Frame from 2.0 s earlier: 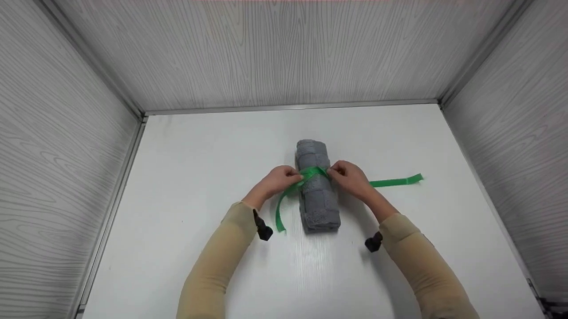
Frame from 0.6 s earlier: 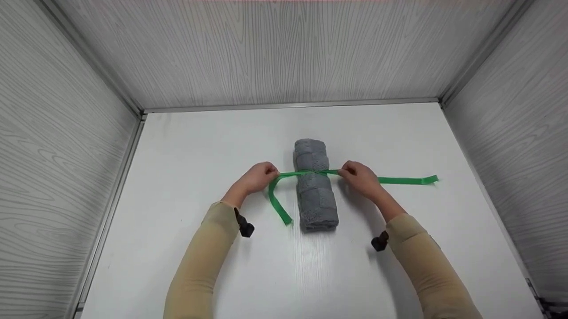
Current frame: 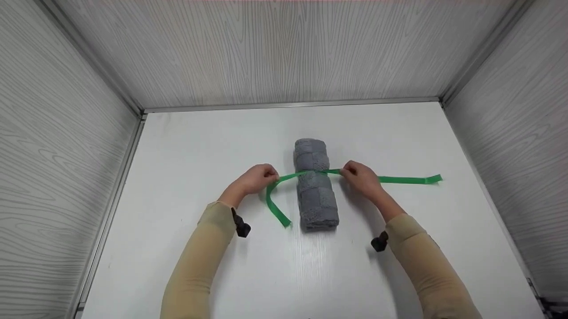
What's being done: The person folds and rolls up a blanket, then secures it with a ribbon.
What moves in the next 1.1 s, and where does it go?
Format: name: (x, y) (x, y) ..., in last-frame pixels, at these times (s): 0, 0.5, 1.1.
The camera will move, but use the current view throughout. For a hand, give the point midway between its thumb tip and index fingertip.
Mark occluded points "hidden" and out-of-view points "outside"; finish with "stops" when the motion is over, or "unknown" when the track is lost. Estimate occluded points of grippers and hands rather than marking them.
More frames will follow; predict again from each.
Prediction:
left hand: (275, 174) (282, 175) (297, 157)

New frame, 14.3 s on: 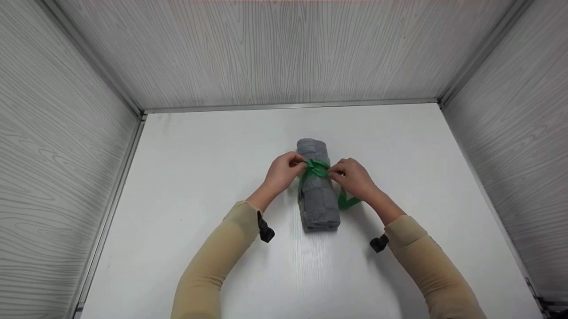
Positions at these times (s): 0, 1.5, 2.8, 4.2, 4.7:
right hand: (324, 169) (316, 158) (317, 158) (324, 156) (331, 155)

